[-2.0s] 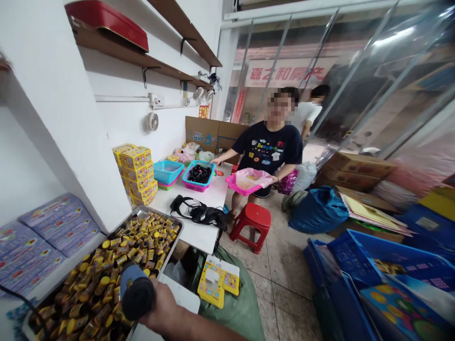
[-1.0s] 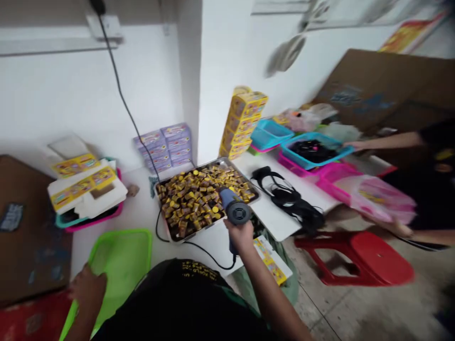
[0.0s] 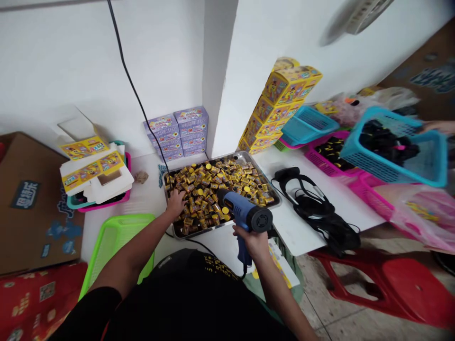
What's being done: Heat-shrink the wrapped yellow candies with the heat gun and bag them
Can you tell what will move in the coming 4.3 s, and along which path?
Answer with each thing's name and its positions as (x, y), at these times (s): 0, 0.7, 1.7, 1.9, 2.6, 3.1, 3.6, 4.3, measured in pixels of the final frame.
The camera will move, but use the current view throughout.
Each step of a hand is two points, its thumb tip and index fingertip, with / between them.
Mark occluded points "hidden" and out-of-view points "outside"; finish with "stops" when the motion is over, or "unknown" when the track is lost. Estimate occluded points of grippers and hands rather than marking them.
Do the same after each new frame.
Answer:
blue heat gun: (245, 213) (244, 217) (212, 228) (205, 224) (214, 233) (227, 235) (239, 216) (226, 226)
wrapped yellow candy: hidden (200, 186) (134, 255) (137, 253) (145, 243) hidden hidden hidden
left hand: (215, 204)/(218, 198) (236, 195)/(233, 189) (174, 250)/(174, 247) (177, 258)/(173, 251) (180, 245)/(180, 244) (212, 220)/(212, 211) (211, 227)/(213, 224) (214, 202)/(213, 194)
right hand: (268, 231)/(273, 229) (265, 234)/(270, 231) (235, 241)/(241, 237) (229, 238)/(236, 234) (235, 253)/(241, 247) (254, 265)/(257, 261) (263, 234)/(268, 234) (247, 246)/(254, 242)

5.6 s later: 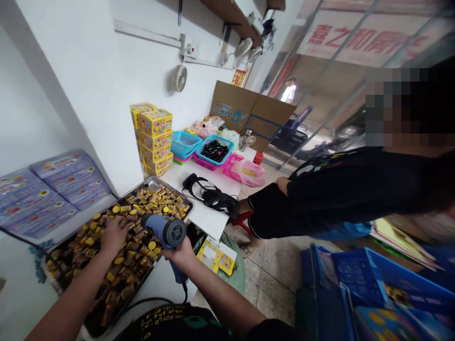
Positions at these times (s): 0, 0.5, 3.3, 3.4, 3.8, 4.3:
blue heat gun: (165, 231) (168, 257) hidden hidden (158, 273) (166, 280)
left hand: (157, 228)/(154, 227) (132, 238)/(120, 236) unknown

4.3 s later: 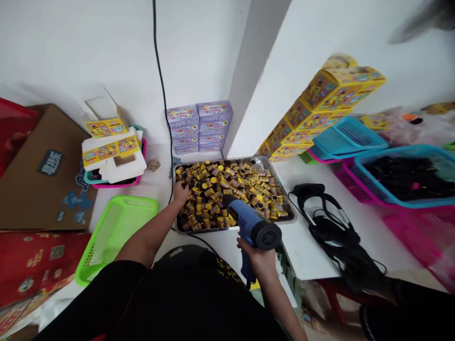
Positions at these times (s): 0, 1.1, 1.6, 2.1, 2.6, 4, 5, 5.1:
blue heat gun: (252, 225) (261, 219) (255, 187) (262, 180) (284, 208) (289, 200) (249, 172) (248, 171)
left hand: (218, 190)/(217, 187) (235, 193)/(235, 189) (221, 217)/(215, 206) (223, 214)/(217, 204) (261, 179)/(268, 178) (199, 222)/(198, 218) (203, 215)/(197, 210) (203, 215)/(197, 210)
right hand: (271, 243)/(277, 241) (280, 236)/(287, 235) (275, 198)/(286, 195) (282, 194)/(291, 191) (302, 224)/(308, 224) (311, 216)/(317, 219) unknown

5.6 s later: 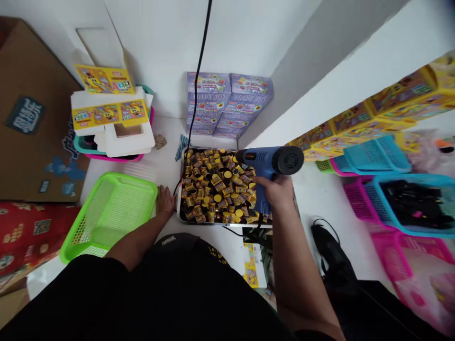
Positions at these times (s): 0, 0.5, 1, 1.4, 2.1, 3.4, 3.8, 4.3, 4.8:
blue heat gun: (269, 162) (263, 160) (266, 157) (229, 168) (237, 234) (281, 209) (298, 222) (310, 215) (292, 196)
left hand: (205, 198)/(199, 191) (206, 199)/(198, 191) (207, 199)/(199, 191) (204, 199)/(199, 191) (204, 197)/(201, 189) (229, 215)/(232, 216) (258, 197)/(260, 193) (289, 188)/(289, 184) (266, 192)/(259, 171)
right hand: (284, 177)/(293, 175) (286, 176)/(291, 174) (283, 172)/(290, 170) (251, 186)/(258, 182) (255, 254)/(263, 252) (308, 241)/(312, 241) (323, 251)/(325, 254) (333, 244)/(337, 248) (316, 223)/(319, 226)

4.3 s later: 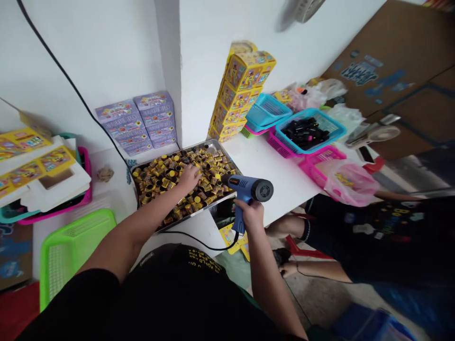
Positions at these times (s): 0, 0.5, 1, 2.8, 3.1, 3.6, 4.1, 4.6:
blue heat gun: (247, 189) (228, 182) (233, 174) (209, 195) (208, 201) (156, 170) (142, 173) (171, 197)
left hand: (231, 177)/(231, 173) (218, 189)/(206, 175) (212, 167)/(204, 161) (211, 179)/(213, 176) (191, 194)/(191, 190) (186, 213)/(185, 205) (182, 228)/(180, 221) (188, 230)/(186, 221)
right hand: (268, 202)/(274, 204) (250, 193)/(255, 194) (253, 184)/(260, 183) (232, 203)/(236, 201) (230, 210)/(236, 212) (188, 176)/(193, 169) (179, 175)/(183, 170) (201, 204)/(207, 200)

